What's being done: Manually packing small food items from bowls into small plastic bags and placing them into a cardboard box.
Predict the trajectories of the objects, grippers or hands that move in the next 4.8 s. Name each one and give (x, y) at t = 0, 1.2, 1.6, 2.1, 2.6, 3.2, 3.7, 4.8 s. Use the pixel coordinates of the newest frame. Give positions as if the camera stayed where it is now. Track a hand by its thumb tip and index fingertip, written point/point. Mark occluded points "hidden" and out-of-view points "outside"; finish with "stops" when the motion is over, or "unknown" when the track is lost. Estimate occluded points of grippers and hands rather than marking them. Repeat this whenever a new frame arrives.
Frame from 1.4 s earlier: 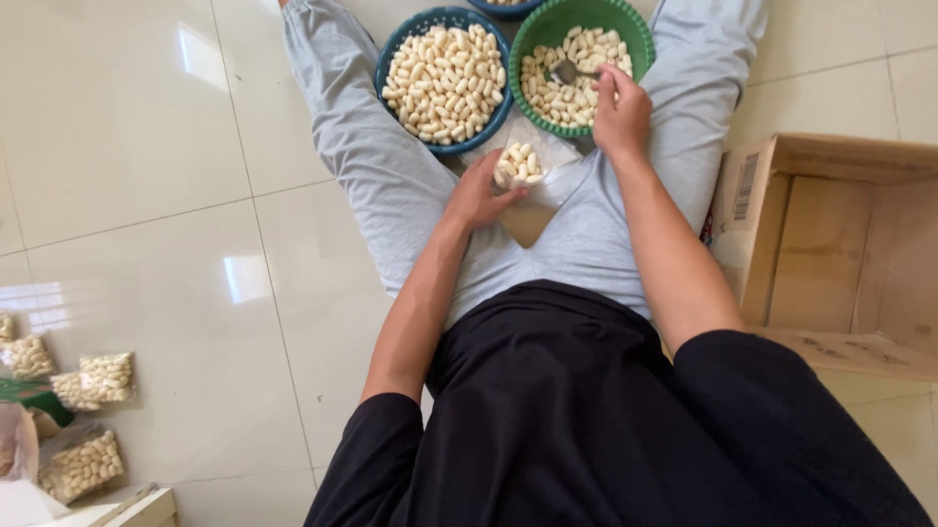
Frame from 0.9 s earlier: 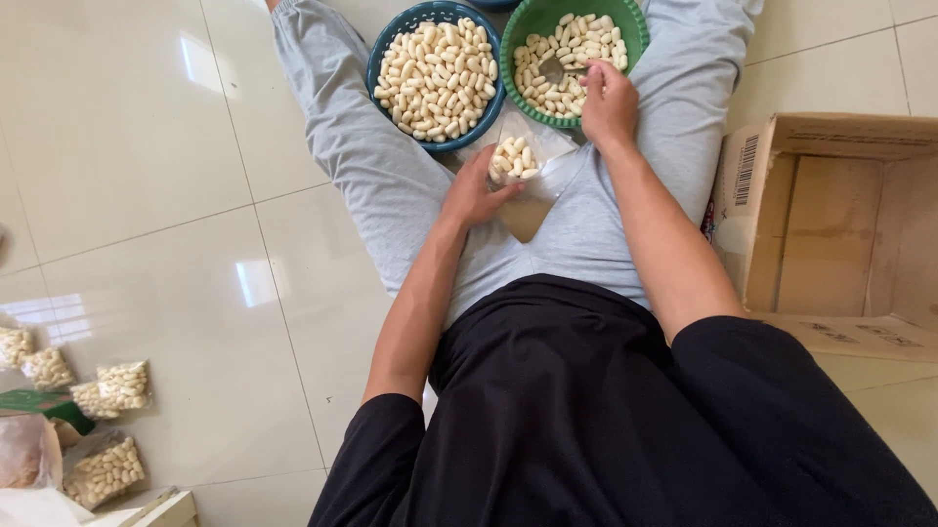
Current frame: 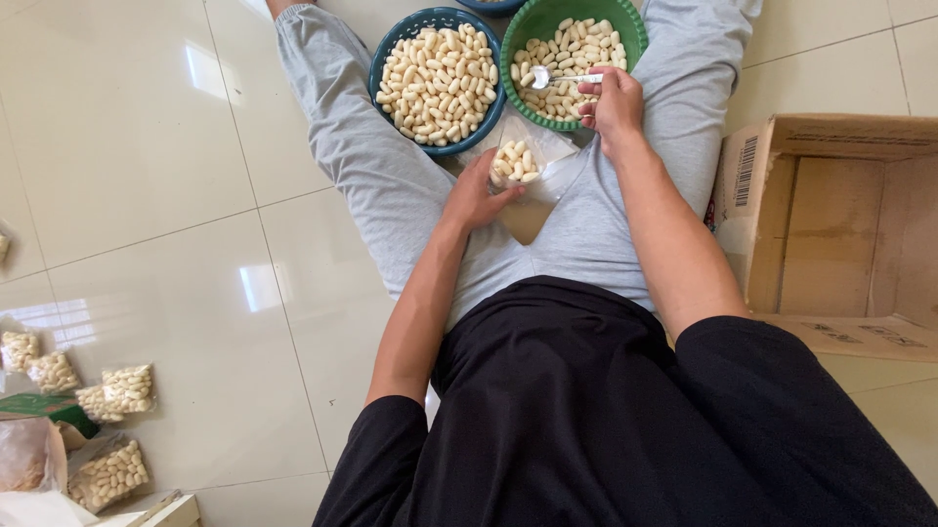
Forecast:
metal spoon: (566, 78) (575, 132) (560, 129) (573, 56) (561, 65) (561, 69) (558, 80) (568, 78)
right hand: (606, 79)/(589, 69) (659, 105)/(618, 112) (628, 117)/(593, 118) (601, 55)/(586, 49) (598, 64)/(582, 57) (593, 70)/(580, 62) (591, 80)/(577, 70) (619, 74)/(598, 69)

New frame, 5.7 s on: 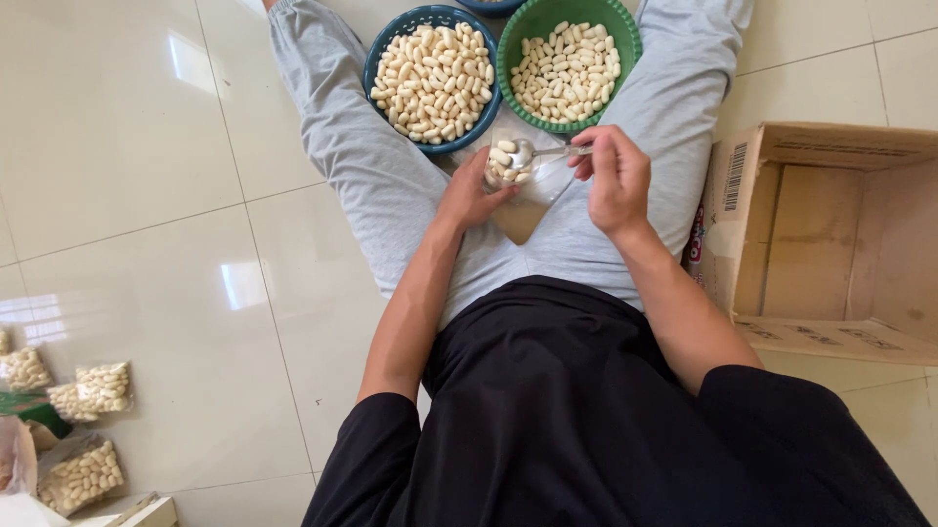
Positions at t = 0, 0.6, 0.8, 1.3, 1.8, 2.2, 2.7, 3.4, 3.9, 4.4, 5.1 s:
metal spoon: (548, 151) (574, 107) (589, 78) (556, 85) (558, 84) (561, 84) (562, 87) stops
right hand: (600, 133)/(572, 142) (635, 101)/(607, 100) (617, 75)/(602, 67) (576, 89)/(563, 78) (594, 82)/(578, 74) (602, 84)/(585, 76) (600, 87)/(583, 78) (602, 83)/(584, 79) (589, 77)/(571, 74) stops

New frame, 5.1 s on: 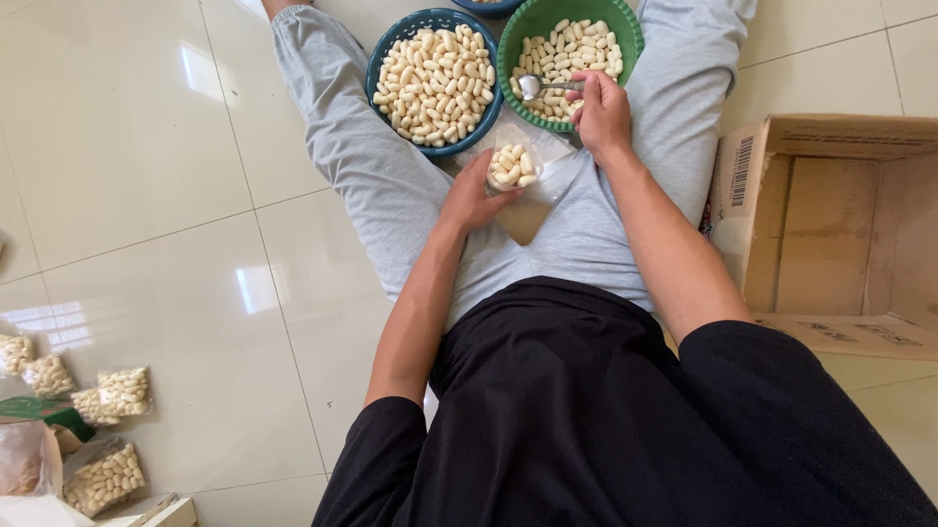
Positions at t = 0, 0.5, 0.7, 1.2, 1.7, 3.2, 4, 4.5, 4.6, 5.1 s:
metal spoon: (553, 85) (558, 84) (561, 80) (569, 102) (526, 153) (547, 93) (544, 101) (558, 89) (564, 88) (578, 125)
right hand: (589, 77)/(571, 76) (604, 83)/(584, 75) (609, 75)/(587, 71) (638, 88)/(606, 90) (547, 145)/(531, 145) (570, 102)/(561, 89) (570, 119)/(564, 104) (587, 109)/(579, 94) (597, 107)/(589, 91) (632, 139)/(609, 127)

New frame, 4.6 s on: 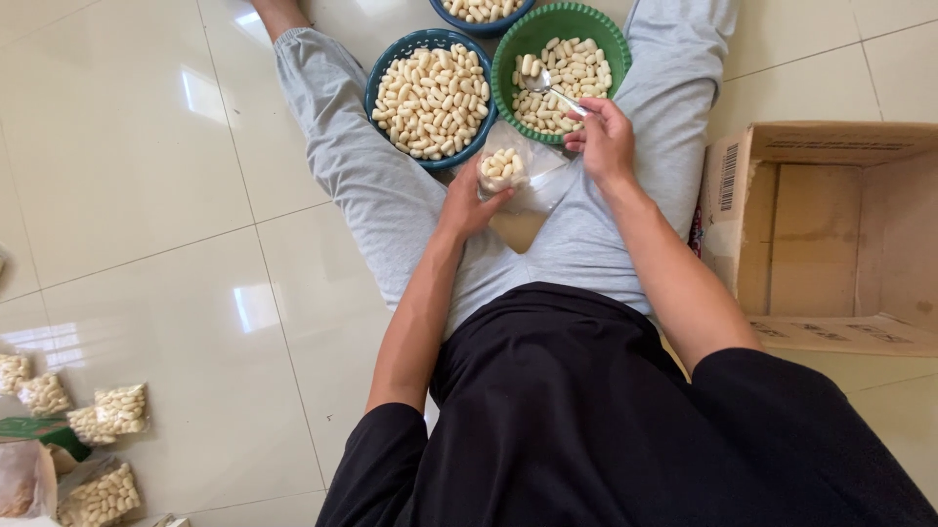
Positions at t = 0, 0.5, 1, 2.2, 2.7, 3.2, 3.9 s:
metal spoon: (558, 95) (572, 128) (559, 150) (541, 110) stops
left hand: (518, 194)/(493, 150) (519, 194)/(493, 151) (519, 195)/(494, 152) (458, 148)/(468, 144) (470, 161)/(467, 152) (493, 174)/(471, 132) (474, 163)/(466, 152)
right hand: (591, 114)/(582, 99) (625, 142)/(603, 130) (607, 149)/(584, 138) (550, 119)/(555, 121) (538, 133)/(528, 98) (513, 153)/(509, 150) (523, 143)/(535, 147)

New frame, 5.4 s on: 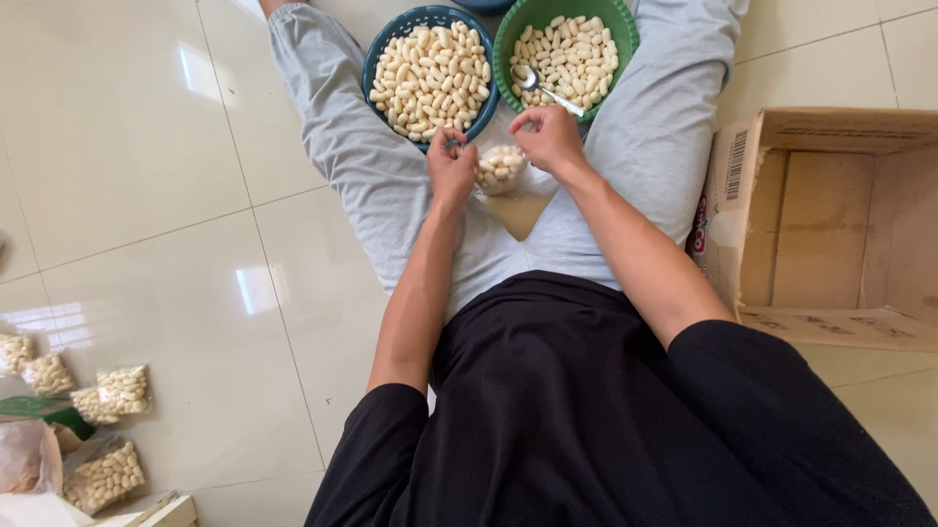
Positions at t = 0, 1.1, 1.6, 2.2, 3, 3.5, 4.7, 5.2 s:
clear plastic bag of snacks: (498, 167) (493, 161) (503, 147) (524, 191) (602, 181) (821, 215) (780, 194) (779, 188)
left hand: (470, 152)/(465, 138) (464, 140)/(478, 131) (523, 186)/(493, 108) (549, 234)/(524, 166) (611, 259)/(600, 154) (730, 291)/(758, 241) (696, 331)/(742, 295) (700, 330)/(744, 296)
right hand: (523, 135)/(511, 130) (493, 178)/(491, 139) (507, 140)/(513, 117) (566, 138)/(556, 175) (573, 194)/(635, 119) (822, 198)/(850, 154) (770, 246)/(797, 177) (773, 230)/(801, 169)

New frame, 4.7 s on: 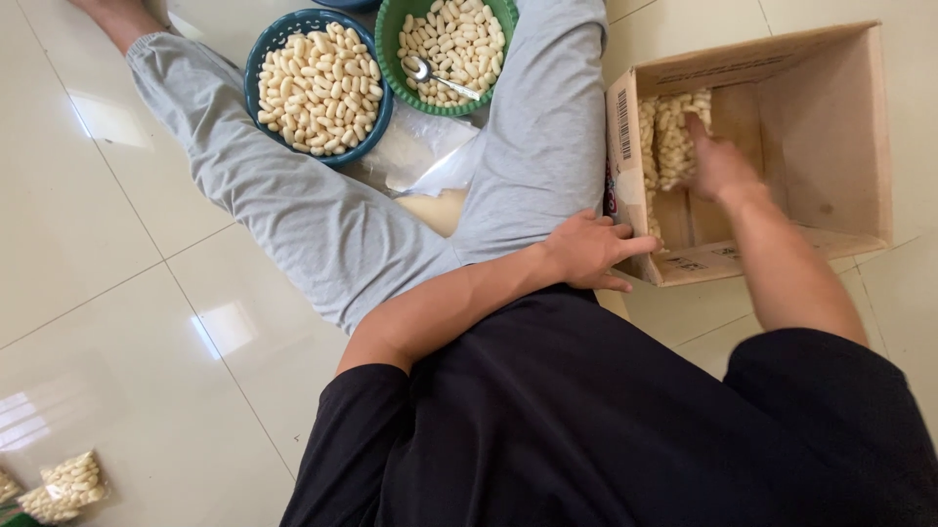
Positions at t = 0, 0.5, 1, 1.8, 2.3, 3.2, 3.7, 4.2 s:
left hand: (627, 286)/(660, 242) (630, 284)/(662, 243) (627, 282)/(653, 247) (628, 283)/(652, 246) (625, 282)/(653, 245) (625, 281)/(655, 247) (616, 278)/(652, 249) (521, 192)/(524, 162)
right hand: (681, 189)/(690, 119) (679, 173)/(691, 111) (678, 166)/(701, 95) (685, 175)/(665, 114) (674, 180)/(688, 92) (689, 127)/(698, 117) (678, 128)/(694, 116) (723, 62)/(712, 58)

